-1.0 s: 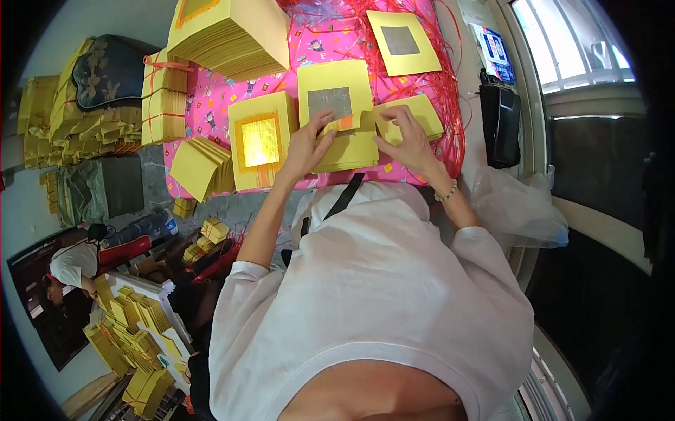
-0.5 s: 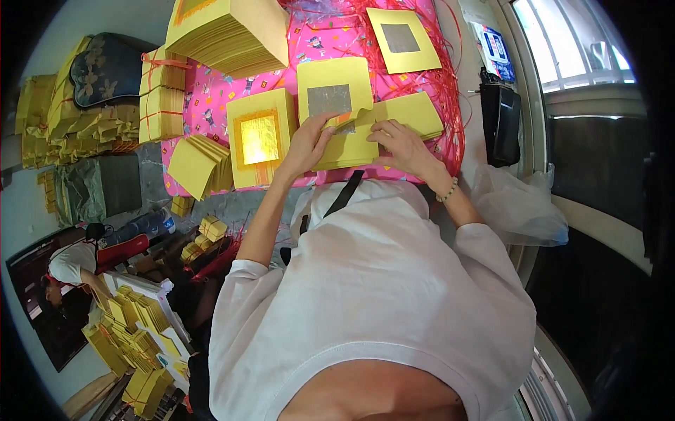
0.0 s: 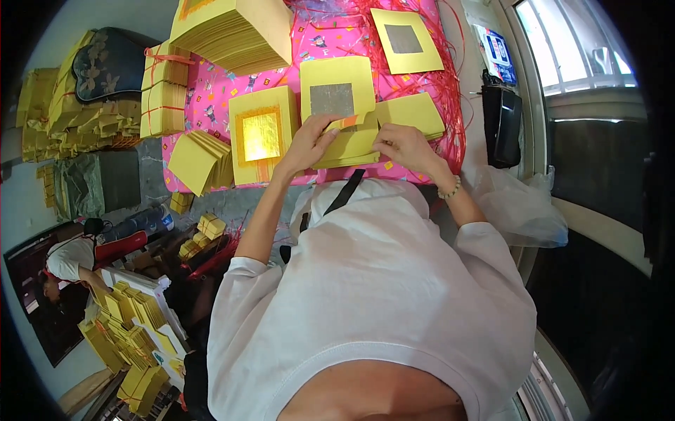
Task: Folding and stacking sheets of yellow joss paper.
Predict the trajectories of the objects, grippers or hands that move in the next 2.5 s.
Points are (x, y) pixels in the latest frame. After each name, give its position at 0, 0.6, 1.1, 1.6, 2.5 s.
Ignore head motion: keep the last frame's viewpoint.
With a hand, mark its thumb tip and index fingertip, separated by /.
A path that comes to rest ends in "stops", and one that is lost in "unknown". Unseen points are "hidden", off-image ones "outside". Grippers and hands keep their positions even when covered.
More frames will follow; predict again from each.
bunch of yellow joss paper sheets with silver foil: (336, 98) (337, 101) (333, 80) (326, 110) (332, 114)
left hand: (336, 131)/(339, 118) (342, 139)/(344, 122) (314, 122)/(314, 110) (294, 131)/(285, 121) (288, 131)/(283, 121)
right hand: (377, 150)/(380, 147) (374, 134)/(378, 134) (387, 91)/(383, 85) (392, 89)/(378, 82) (392, 106)/(381, 94)

